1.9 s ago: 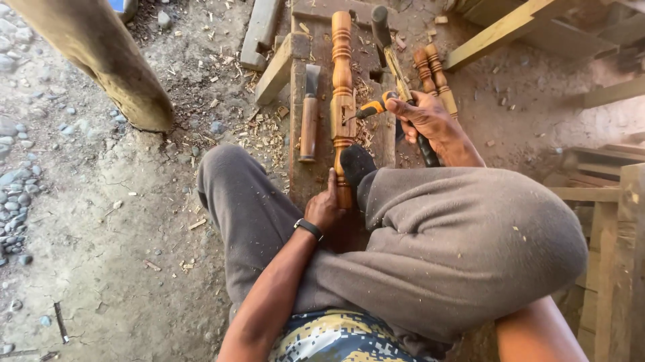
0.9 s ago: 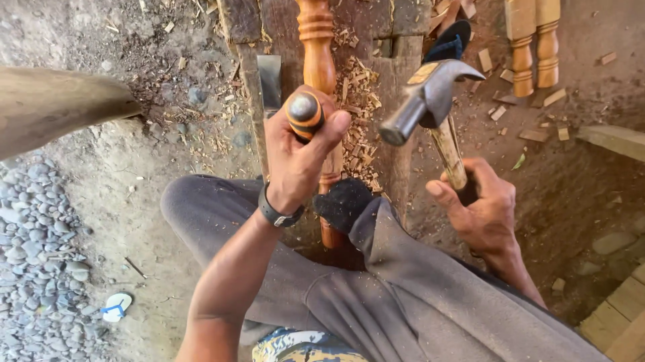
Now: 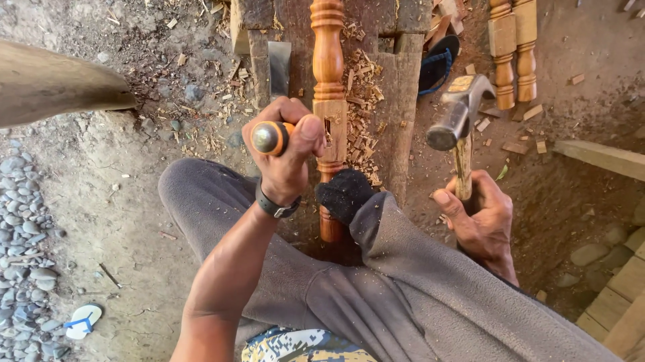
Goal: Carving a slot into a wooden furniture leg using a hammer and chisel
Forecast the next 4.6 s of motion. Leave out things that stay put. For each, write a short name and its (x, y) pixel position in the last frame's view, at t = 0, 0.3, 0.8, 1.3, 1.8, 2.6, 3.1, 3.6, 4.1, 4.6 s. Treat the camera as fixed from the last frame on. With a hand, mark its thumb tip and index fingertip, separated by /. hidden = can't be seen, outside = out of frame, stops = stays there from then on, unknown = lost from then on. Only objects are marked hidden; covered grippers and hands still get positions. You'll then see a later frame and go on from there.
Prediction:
claw hammer with wooden handle and black grip: (463, 161) (456, 165) (425, 192) (411, 180) (435, 166) (438, 162) (432, 164) (443, 161) (459, 155) (446, 164)
narrow chisel with orange and black handle: (282, 138) (277, 140) (318, 165) hidden hidden (342, 214) (335, 203) (336, 206) (276, 124) (218, 98)
left hand: (316, 121)/(316, 136) (307, 123)/(310, 142) (337, 184)/(333, 131) (350, 141)/(340, 141) (371, 150)/(353, 147) (368, 232)/(360, 227) (351, 234)/(347, 233) (362, 242)/(352, 232) (313, 129)/(345, 111) (264, 44)/(262, 23)
right hand: (437, 192)/(447, 192) (435, 196)/(444, 194) (447, 197)/(459, 193) (453, 196)/(451, 182) (459, 190)/(466, 166) (423, 203)/(438, 205) (419, 207)/(432, 204) (425, 200)/(438, 201) (438, 201)/(455, 206) (432, 208)/(448, 205)

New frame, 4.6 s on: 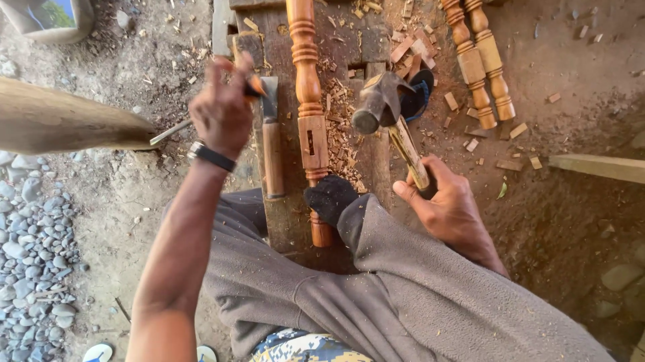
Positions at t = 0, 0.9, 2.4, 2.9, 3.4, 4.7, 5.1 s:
claw hammer with wooden handle and black grip: (405, 149) (410, 143) hidden (414, 24) hidden (448, 67) (453, 34)
narrow chisel with orange and black handle: (217, 109) (315, 112) (313, 80) (318, 81) (314, 84) (319, 80) (323, 87)
left hand: (253, 67)/(248, 50) (347, 104)/(336, 119) (334, 54)/(329, 62) (337, 54)/(324, 64) (335, 52)/(329, 62) (339, 64)/(332, 65) (344, 69)/(335, 71)

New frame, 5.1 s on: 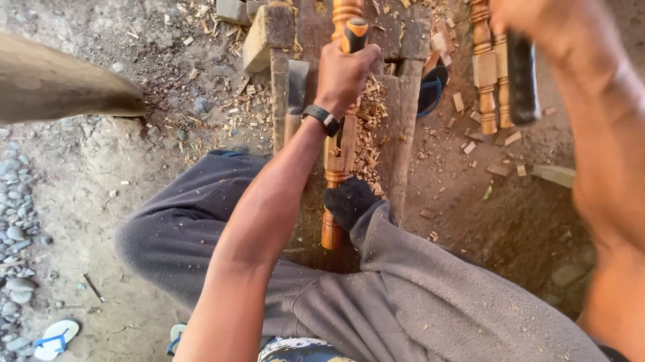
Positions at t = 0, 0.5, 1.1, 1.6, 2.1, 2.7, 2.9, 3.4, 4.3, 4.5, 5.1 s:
claw hammer with wooden handle and black grip: (518, 40) (422, 50) (427, 61) (441, 91) (405, 152) (387, 141) (392, 141) (409, 134) (397, 132) (394, 133) (398, 129)
narrow chisel with orange and black handle: (349, 70) (346, 73) (343, 78) (340, 220) (299, 160) (281, 146) (292, 146) (294, 149) (288, 151) (290, 147) (294, 144)
left hand: (375, 53)/(366, 54) (369, 56)/(365, 56) (368, 67)/(360, 68) (377, 243)/(365, 244) (321, 165)/(328, 146) (312, 159)/(310, 144) (321, 160)/(316, 147) (322, 149)/(324, 150) (324, 147)/(316, 137) (323, 136)/(320, 124) (330, 138)/(319, 140)
right hand: (455, 56)/(461, 64) (452, 71)/(443, 60) (449, 81)/(454, 82) (437, 128)/(449, 131) (401, 176)/(413, 164) (391, 174)/(396, 164) (394, 174)/(400, 162) (403, 164)/(410, 165) (391, 166)/(398, 168) stops

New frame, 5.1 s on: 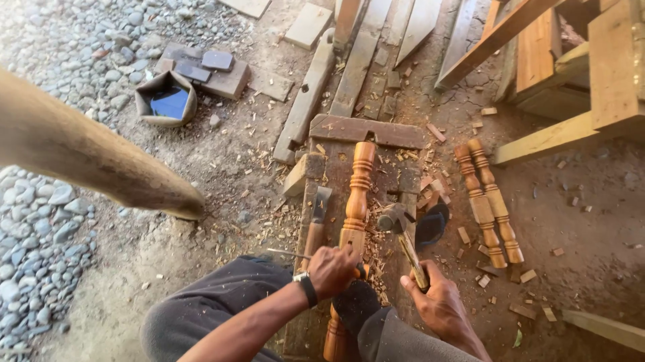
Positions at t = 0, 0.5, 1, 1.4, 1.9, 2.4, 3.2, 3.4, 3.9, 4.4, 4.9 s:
claw hammer with wooden handle and black grip: (409, 253) (406, 254) (417, 262) (415, 261) (434, 257) (442, 258) (450, 265) (528, 279) (459, 270) (420, 254) (407, 279)
narrow chisel with orange and black handle: (324, 262) (323, 255) (317, 207) (336, 233) (370, 248) (348, 230) (358, 267) (350, 257) (357, 255) (368, 227) (332, 325)
left hand: (354, 261)/(345, 261) (349, 246)/(339, 260) (346, 198)/(331, 205) (364, 240)/(352, 251) (397, 257)/(384, 258) (373, 234)/(363, 246) (377, 271)/(367, 274) (374, 266)/(363, 270) (380, 264)/(371, 262) (388, 238)/(389, 227) outside/(336, 355)
right hand: (407, 282)/(412, 284) (403, 281)/(410, 282) (409, 290)/(421, 287) (408, 286)/(418, 286) (423, 280)/(435, 282) (428, 279)/(439, 282) (435, 279)/(448, 281) (488, 285)/(501, 294) (455, 284)/(455, 271) (415, 284)/(425, 278) (408, 303)/(416, 298)

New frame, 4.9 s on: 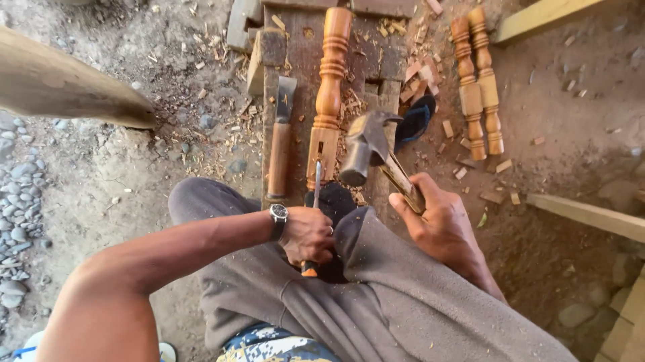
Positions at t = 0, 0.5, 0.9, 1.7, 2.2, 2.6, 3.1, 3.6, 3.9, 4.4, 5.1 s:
claw hammer with wooden handle and black grip: (394, 175) (404, 164) (397, 176) (412, 155) (420, 156) (425, 159) (429, 166) (451, 212) (449, 208) (413, 236) (405, 238)
narrow chisel with orange and black handle: (313, 221) (323, 212) (312, 215) (306, 159) (287, 156) (279, 150) (262, 102) (343, 203) (336, 207) (327, 196) (326, 198)
turned wooden furniture leg with slot: (324, 146) (324, 146) (324, 146) (333, 139) (314, 127) (328, 134) stops
left hand: (319, 257)/(318, 248) (329, 244)/(332, 236) (303, 237)/(302, 234) (338, 158)/(320, 109) (331, 139)/(298, 97) (322, 147)/(312, 116) (303, 80)/(311, 61) (364, 228)/(370, 232) (360, 250)/(354, 235) (346, 235)/(341, 221) (345, 227)/(342, 222)
right hand: (393, 200)/(403, 194) (397, 196)/(408, 193) (395, 201)/(402, 200) (399, 193)/(410, 189) (408, 189)/(418, 187) (410, 186)/(423, 185) (422, 191)/(432, 189) (418, 211)/(440, 222) (415, 216)/(441, 227) (385, 247)/(403, 229) (384, 241)/(396, 235)

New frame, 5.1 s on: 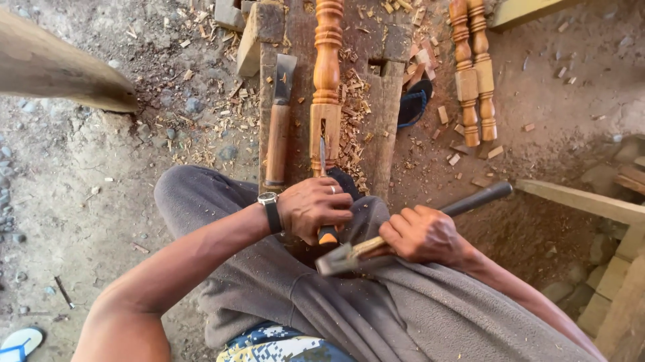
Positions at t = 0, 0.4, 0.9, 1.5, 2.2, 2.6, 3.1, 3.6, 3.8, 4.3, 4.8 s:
claw hammer with wooden handle and black grip: (403, 233) (402, 255) (399, 264) (396, 243) (405, 251) (405, 251) (402, 250) (409, 251) (403, 243) (405, 245) (411, 252)
narrow chisel with orange and black handle: (324, 193) (329, 196) (327, 195) (328, 191) (329, 193) (321, 192) (327, 196) (307, 189) (302, 178) (288, 144) (340, 199)
left hand: (345, 223)/(341, 217) (349, 222)/(340, 217) (337, 234)/(336, 221) (349, 221)/(340, 210) (346, 223)/(341, 215) (338, 226)/(331, 217) (338, 222)/(332, 216) (333, 214)/(329, 206) (326, 208)/(332, 197) (311, 151)/(323, 139) (367, 234)/(353, 228)
right hand: (383, 236)/(394, 230) (388, 260)/(397, 241) (387, 261)/(392, 247) (379, 241)/(394, 229) (401, 247)/(401, 233) (405, 249)/(402, 233) (405, 239)/(402, 232) (411, 240)/(406, 231) (406, 236)/(403, 228) (409, 240)/(408, 229) (417, 240)/(410, 232)

